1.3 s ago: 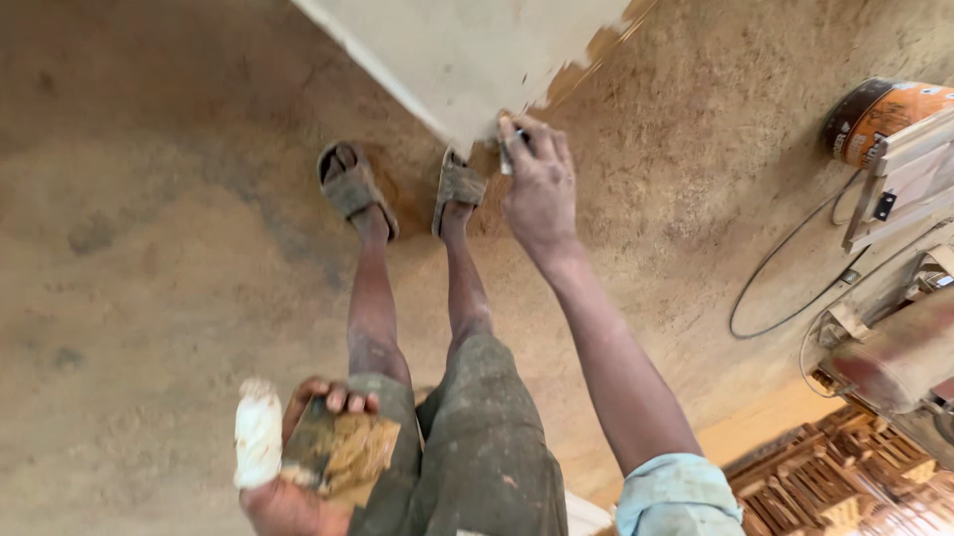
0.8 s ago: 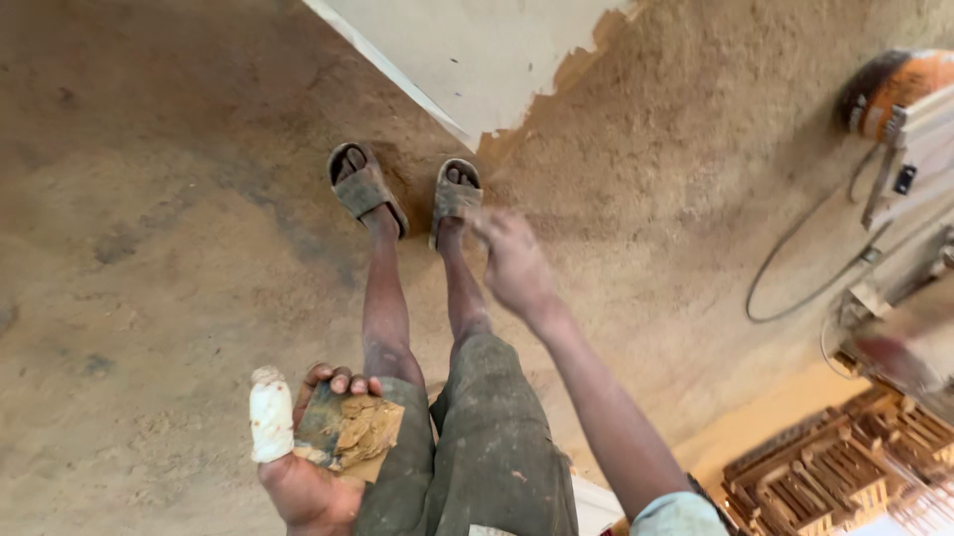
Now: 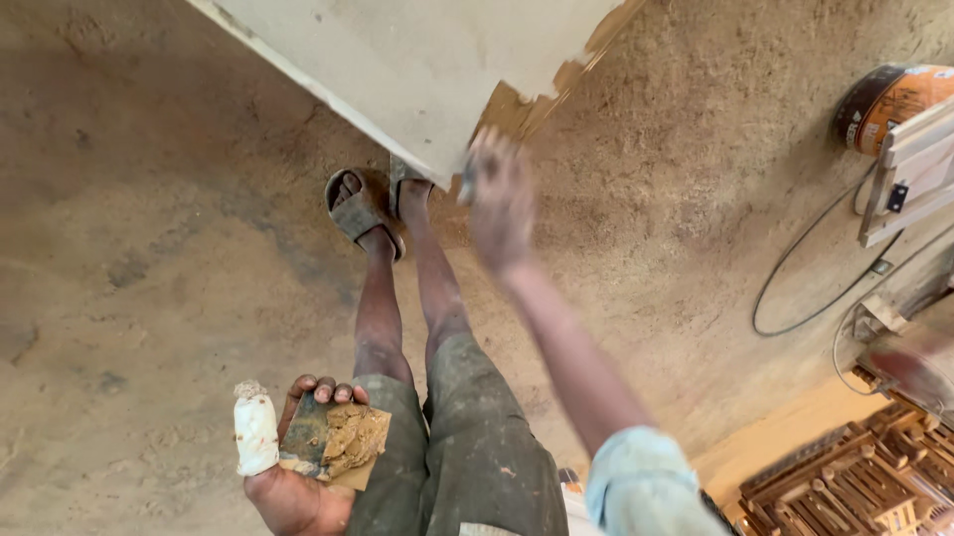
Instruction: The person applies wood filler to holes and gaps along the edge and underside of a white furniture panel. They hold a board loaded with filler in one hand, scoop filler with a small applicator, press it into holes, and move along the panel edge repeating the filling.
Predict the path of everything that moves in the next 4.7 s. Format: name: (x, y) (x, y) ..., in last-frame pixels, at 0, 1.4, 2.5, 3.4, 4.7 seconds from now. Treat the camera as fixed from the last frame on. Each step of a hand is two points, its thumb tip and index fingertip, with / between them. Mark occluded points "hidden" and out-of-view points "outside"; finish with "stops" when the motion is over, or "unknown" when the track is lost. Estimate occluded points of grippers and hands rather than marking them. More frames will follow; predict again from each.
flat plate loaded with brown wood filler: (335, 441) (374, 380) (403, 364) (88, 421) (85, 444)
small filler scraper: (471, 171) outside (440, 153) (407, 155) (417, 191)
left hand: (247, 411)/(308, 390) (286, 338)/(355, 322) (335, 324)/(380, 307) outside/(83, 323) outside/(90, 363)
right hand: (483, 156)/(477, 130) outside (454, 167)/(440, 131) (411, 160)/(408, 122) (412, 209)/(411, 162)

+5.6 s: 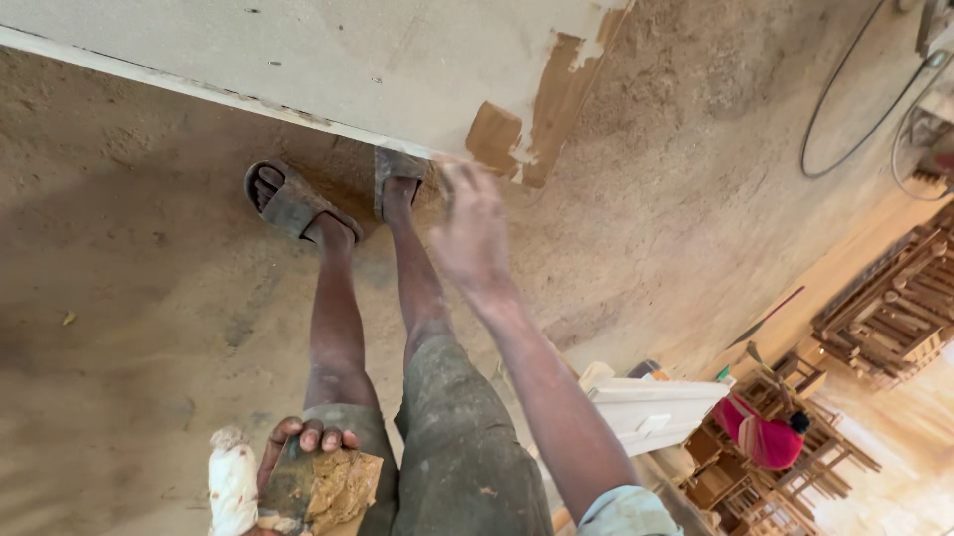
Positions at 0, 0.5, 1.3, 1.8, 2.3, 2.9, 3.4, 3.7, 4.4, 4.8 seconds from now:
flat plate loaded with brown wood filler: (320, 490) (295, 488) (267, 497) (275, 481) (250, 493) (227, 497) (257, 507) (263, 517) (349, 496) (362, 478)
small filler scraper: (443, 179) (527, 164) (473, 150) (482, 115) (484, 143) (442, 159) (346, 200) (363, 8) (392, 73) (368, 106)
left hand: (248, 472)/(290, 428) (190, 456)/(262, 412) (155, 497)/(228, 447) (183, 471)/(244, 429) (142, 481)/(217, 438) (147, 473)/(168, 443) (170, 472)/(172, 468) (190, 515)/(200, 467) (297, 519)/(302, 452) (300, 482)/(309, 429)
right hand: (468, 211)/(450, 158) (532, 197)/(522, 154) (459, 163)/(448, 136) (484, 127)/(474, 93) (486, 163)/(483, 112) (462, 176)/(436, 139) (373, 207)/(332, 171) (396, 54)/(349, 2) (409, 71)/(380, 54) (385, 135)/(357, 108)

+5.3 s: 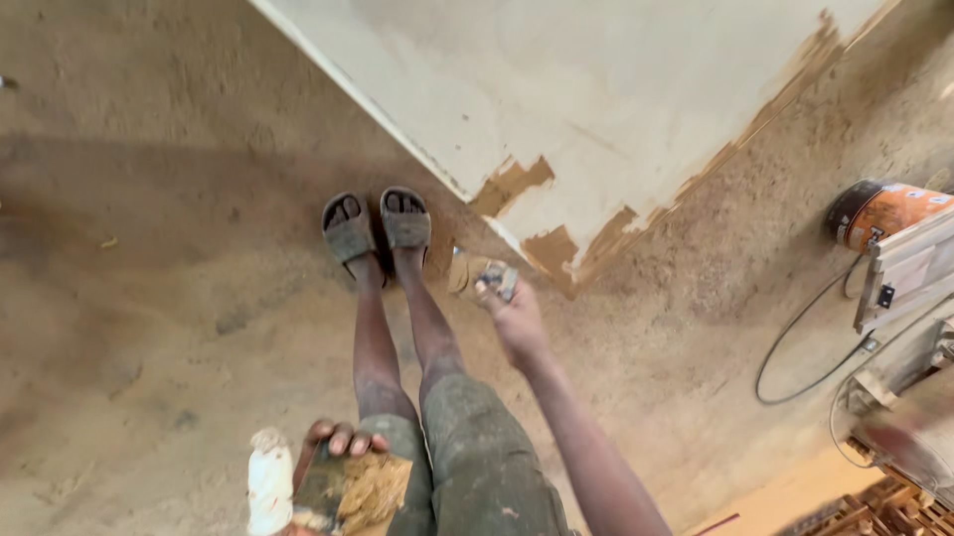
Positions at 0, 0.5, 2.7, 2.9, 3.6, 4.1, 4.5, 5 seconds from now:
flat plate loaded with brown wood filler: (352, 493) (357, 477) (243, 411) (175, 411) hidden hidden hidden outside
small filler scraper: (477, 274) (479, 257) (495, 265) (476, 271) (542, 290) (496, 278) (408, 218) (533, 269)
left hand: (300, 449)/(320, 422) (291, 469)/(330, 411) (196, 359)/(274, 359) (63, 379)/(207, 354) outside/(145, 315) unknown
right hand: (480, 292)/(476, 278) (487, 269)/(477, 258) (482, 299)/(505, 266) (457, 307)/(478, 273) (538, 309)/(551, 289) (486, 299)/(505, 275) (409, 250)/(422, 218) (520, 280)/(539, 263)

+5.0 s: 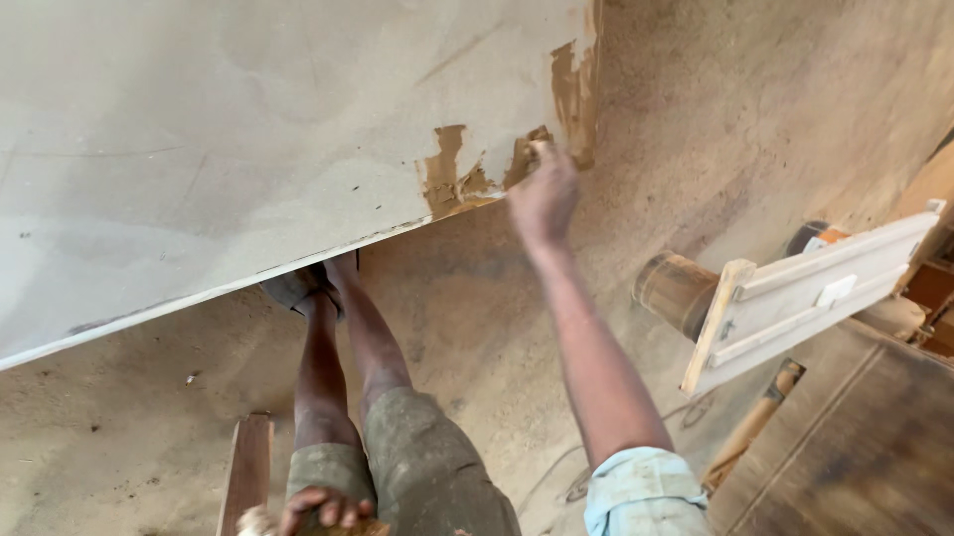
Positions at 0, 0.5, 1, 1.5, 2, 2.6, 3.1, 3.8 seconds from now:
flat plate loaded with brown wood filler: (340, 527) (366, 506) (363, 507) (357, 509) outside outside outside outside
small filler scraper: (532, 153) (386, 249) (550, 135) (385, 258) (426, 229) (428, 218) (412, 211) (402, 243)
left hand: (268, 526)/(312, 488) outside/(346, 460) (292, 523)/(348, 444) (288, 529)/(342, 451) (299, 533)/(334, 471) outside/(306, 500) outside/(299, 527) (279, 508)/(297, 494)
right hand: (531, 172)/(532, 143) (416, 261)/(398, 228) (560, 149)/(554, 120) (404, 271)/(393, 241) (439, 240)/(425, 213) (454, 235)/(426, 198) (438, 246)/(414, 214) (429, 260)/(395, 231)

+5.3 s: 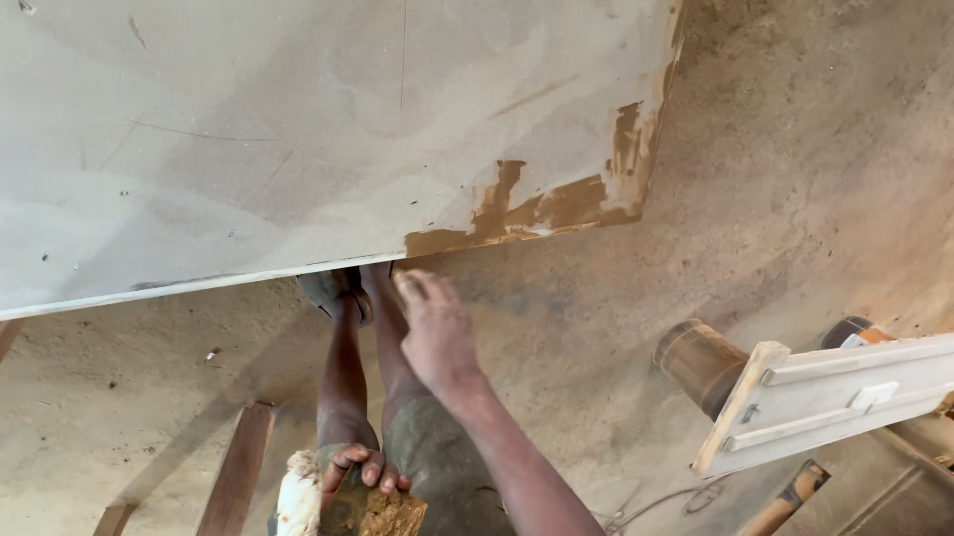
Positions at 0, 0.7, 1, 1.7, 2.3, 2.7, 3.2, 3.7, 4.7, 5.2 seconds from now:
flat plate loaded with brown wood filler: (373, 511) outside outside outside outside outside (339, 535) outside outside (335, 534)
small filler scraper: (400, 284) (425, 248) (376, 262) (500, 221) (482, 227) (366, 259) (414, 269) (431, 248) (431, 245) (413, 208)
left hand: (311, 499)/(363, 440) outside/(315, 497) outside/(281, 509) outside/(258, 521) outside/(224, 528) outside/(253, 502) outside/(288, 494) outside/(291, 490) (283, 514)/(279, 495) (282, 522)/(281, 490)
right hand: (432, 316)/(408, 268) (424, 274)/(428, 227) (386, 291)/(379, 251) (503, 238)/(499, 208) (481, 235)/(472, 208) (390, 280)/(363, 243) (436, 284)/(409, 246) (452, 251)/(422, 227) (450, 248)/(429, 223) (438, 220)/(414, 197)

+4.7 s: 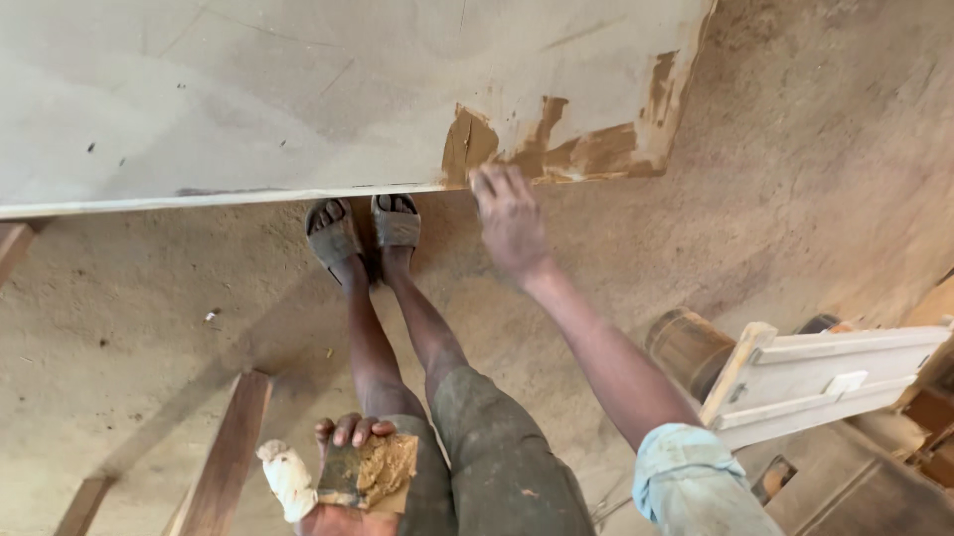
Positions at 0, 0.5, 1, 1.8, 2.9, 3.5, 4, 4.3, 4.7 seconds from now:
flat plate loaded with brown wood filler: (367, 471) (377, 461) (396, 451) (344, 452) (165, 526) outside (178, 534) outside outside
small filler scraper: (475, 188) (461, 150) (448, 119) (458, 191) (408, 207) (375, 262) (370, 213) (378, 202) (408, 206)
left hand: (318, 446)/(318, 425) (323, 449)/(325, 414) (322, 444)/(338, 411) (266, 446)/(300, 410) (84, 484)/(148, 452) (86, 492)/(133, 455) (106, 496)/(164, 466) (100, 511)/(141, 478) (138, 491)/(176, 459)
right hand: (493, 192)/(475, 165) (484, 163)/(462, 139) (472, 139)/(451, 115) (478, 201)/(450, 178) (420, 232)/(403, 197) (392, 270)/(374, 238) (392, 244)/(371, 206) (389, 230)/(382, 195) (420, 247)/(412, 197)

